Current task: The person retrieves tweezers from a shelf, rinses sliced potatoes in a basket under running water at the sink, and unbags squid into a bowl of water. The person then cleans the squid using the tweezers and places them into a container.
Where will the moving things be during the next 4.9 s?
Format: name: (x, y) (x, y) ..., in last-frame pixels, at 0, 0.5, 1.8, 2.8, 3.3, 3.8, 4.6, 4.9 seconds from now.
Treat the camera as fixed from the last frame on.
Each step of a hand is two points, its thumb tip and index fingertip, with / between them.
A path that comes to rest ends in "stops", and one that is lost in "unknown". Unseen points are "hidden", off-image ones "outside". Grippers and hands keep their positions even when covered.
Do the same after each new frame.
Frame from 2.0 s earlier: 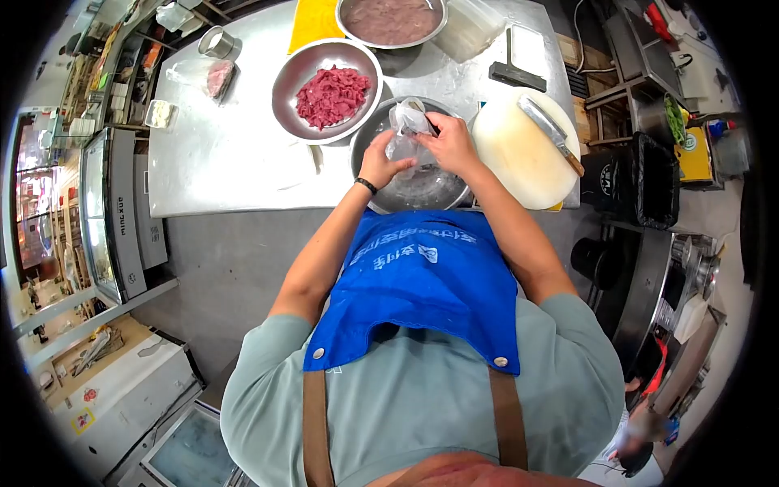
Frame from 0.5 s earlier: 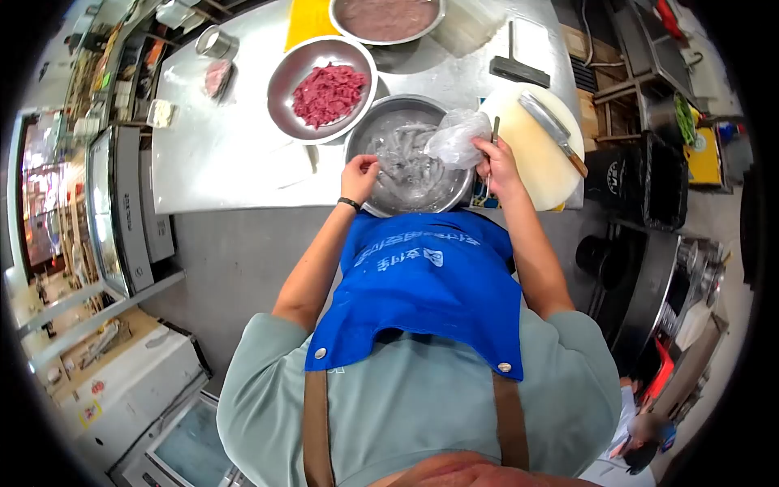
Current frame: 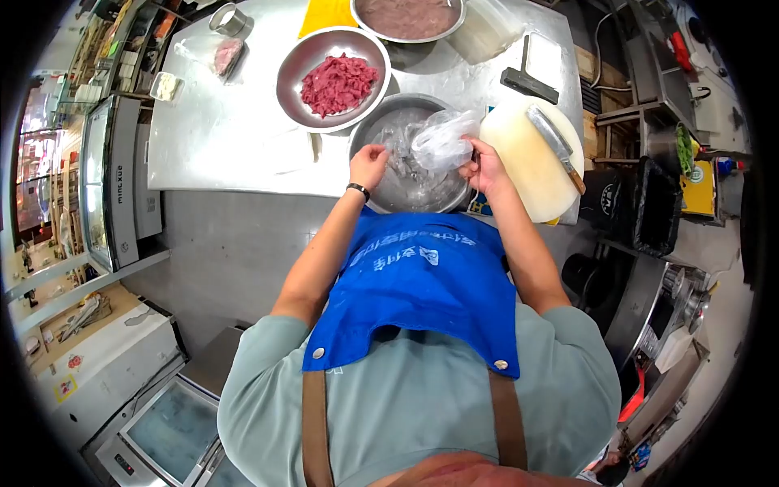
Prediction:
clear plastic bag: (443, 140) (440, 149) (336, 156) hidden hidden hidden hidden hidden
metal tweezers: (473, 158) hidden (485, 172) (489, 207) (479, 192) (473, 188) (436, 173) (428, 170)
left hand: (385, 153)/(384, 150) (407, 136)/(421, 132) (328, 157)/(324, 139) (385, 144)/(380, 134) (394, 159)/(399, 157) (394, 159)/(399, 154) (402, 169)/(405, 160) (400, 164)/(402, 157)
right hand: (468, 138)/(463, 141) (463, 147)/(461, 151) (483, 159)/(467, 164) (501, 198)/(488, 199) (466, 193)/(475, 183) (460, 190)/(469, 180) (425, 176)/(433, 166) (421, 175)/(428, 168)

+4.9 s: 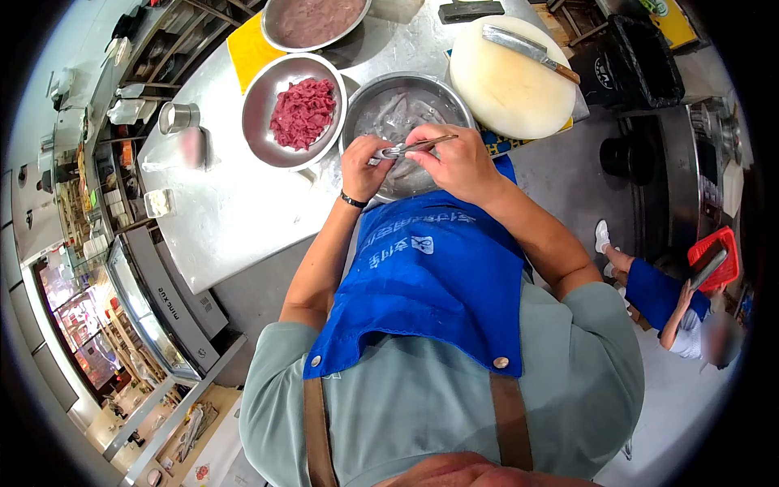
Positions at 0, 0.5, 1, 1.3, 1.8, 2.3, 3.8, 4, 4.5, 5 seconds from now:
metal tweezers: (420, 145) (418, 150) (431, 155) (437, 141) (441, 142) (399, 131) (460, 112) (468, 118) stops
small pale squid: (388, 153) (383, 158) (387, 158) (381, 155) (373, 154) (392, 151) (394, 162) (388, 158) (378, 158) (282, 189)
left hand: (394, 153)/(391, 145) (395, 156)/(385, 148) (401, 154)/(389, 148) (397, 146)/(383, 145) (393, 140)/(377, 145) (399, 153)/(390, 146) (383, 156)/(382, 151) (382, 156)/(375, 155) (368, 156)/(366, 157) (262, 200)/(263, 195)
right hand: (416, 153)/(418, 143) (401, 163)/(403, 148) (410, 160)/(413, 148) (407, 154)/(408, 144) (412, 152)/(413, 138) (378, 146)/(378, 130) (447, 125)/(450, 113) (455, 129)/(460, 117) (455, 127)/(460, 115) (456, 123)/(460, 110)

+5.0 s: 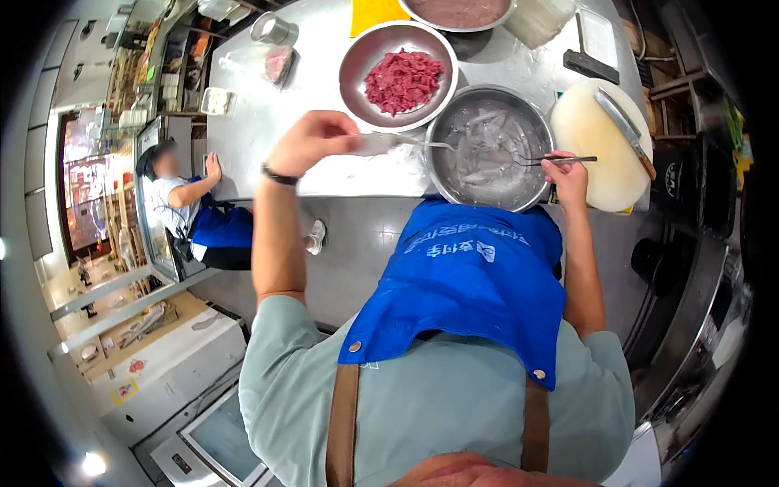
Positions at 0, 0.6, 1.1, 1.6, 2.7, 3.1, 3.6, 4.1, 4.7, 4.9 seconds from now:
metal tweezers: (557, 159) (550, 147) (543, 154) (549, 158) (629, 201) (692, 272) (707, 279) (735, 166) hidden hidden
small pale squid: (380, 144) (332, 137) (361, 134) hidden hidden hidden hidden hidden hidden hidden
left hand: (355, 144)/(357, 140) (325, 136)/(327, 137) (360, 138)/(358, 146) (379, 132)/(376, 125) (592, 182)/(605, 162) (651, 221)/(659, 211) (698, 184)/(701, 176) (722, 126)/(721, 117) unknown
right hand: (544, 162)/(551, 152) (533, 152)/(542, 141) (526, 157)/(536, 147) (532, 164)/(542, 153) (625, 204)/(631, 198) (691, 266)/(693, 265) (704, 280)/(703, 283) (717, 174)/(718, 177) unknown

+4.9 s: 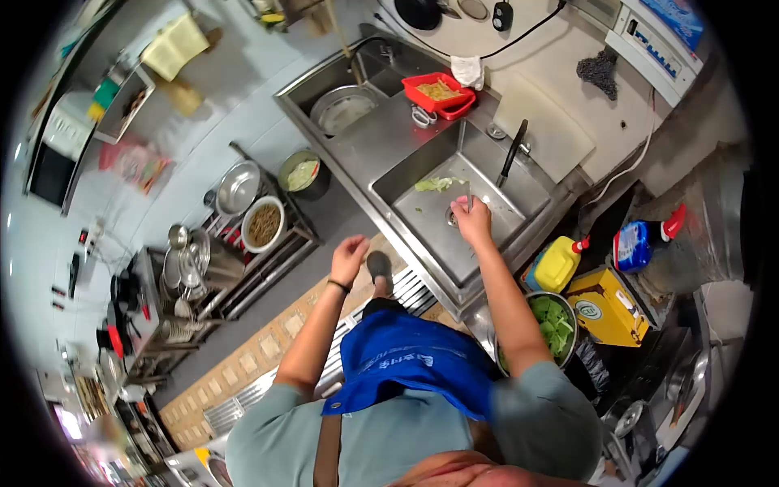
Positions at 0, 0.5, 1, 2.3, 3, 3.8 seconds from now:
metal tweezers: (469, 198) (471, 130) hidden hidden hidden outside
red basket of sliced potatoes: (436, 91) (438, 92) (385, 87) (415, 106) stops
empty red plastic basket: (454, 108) (454, 108) (455, 108) (544, 363) outside outside
left hand: (366, 241)/(364, 237) (430, 96)/(430, 103) (365, 103)/(369, 100) (418, 226)/(423, 226) (513, 425)/(515, 422) outside
right hand: (453, 205)/(459, 203) (459, 131)/(467, 138) (470, 140)/(471, 142) (497, 379)/(508, 379) outside outside

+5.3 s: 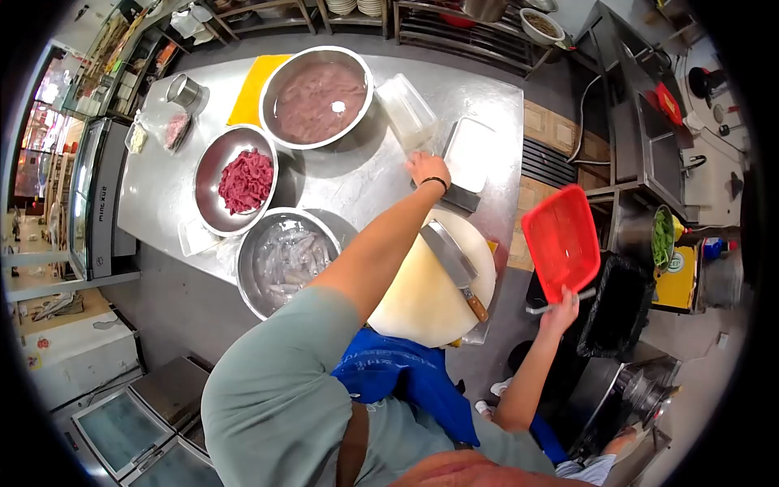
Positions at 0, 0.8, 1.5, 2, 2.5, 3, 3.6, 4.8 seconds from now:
metal tweezers: (561, 302) (454, 192) (384, 253) (336, 290) (332, 292) (313, 284) (305, 300) (273, 313)
small pale squid: hidden hidden hidden hidden hidden (299, 282) (295, 294) (271, 297)
empty red plastic basket: (562, 242) (387, 182) (353, 173) stops
shallow rectangular tray: (470, 153) (335, 187) (353, 216) stops
left hand: (444, 166)/(434, 164) (326, 165)/(326, 162) (244, 260)/(247, 255) (287, 292)/(287, 282) (287, 295)/(290, 281) (285, 279)/(288, 276) (292, 301)/(289, 291) (279, 305)/(272, 297)
right hand: (565, 286)/(569, 281) (437, 198)/(443, 192) (401, 234)/(383, 237) (320, 292)/(330, 279) (318, 298)/(326, 288) (300, 293)/(307, 286) (291, 305)/(299, 302) (258, 317)/(264, 312)

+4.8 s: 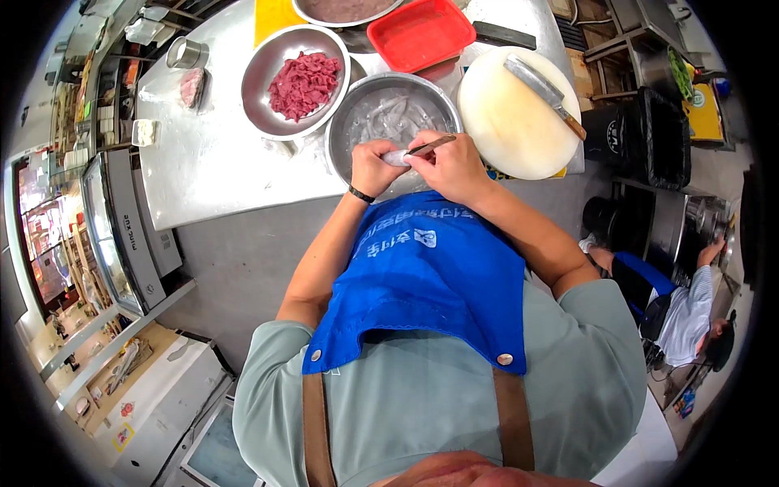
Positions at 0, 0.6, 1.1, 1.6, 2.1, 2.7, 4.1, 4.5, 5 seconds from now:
metal tweezers: (428, 146) (445, 141) (447, 136) (308, 147) (293, 161) (378, 115) (425, 125) (405, 118) (312, 138)
small pale squid: (397, 158) (399, 159) (386, 161) (396, 157) (404, 153) (389, 152) (382, 154) (387, 151) hidden
left hand: (410, 162)/(398, 157) (402, 159)/(392, 160) (401, 158)/(387, 162) (397, 152)/(386, 142) (400, 156)/(394, 150) (398, 157)/(389, 154) (399, 149)/(382, 153) (396, 154)/(386, 152) (398, 158)/(389, 151)
right hand: (411, 160)/(416, 152) (417, 152)/(418, 148) (417, 148)/(415, 141) (307, 161)/(304, 151) (301, 163)/(282, 161) (358, 141)/(362, 131) (394, 142)/(395, 138) (369, 138)/(369, 132) (308, 150)/(309, 136)

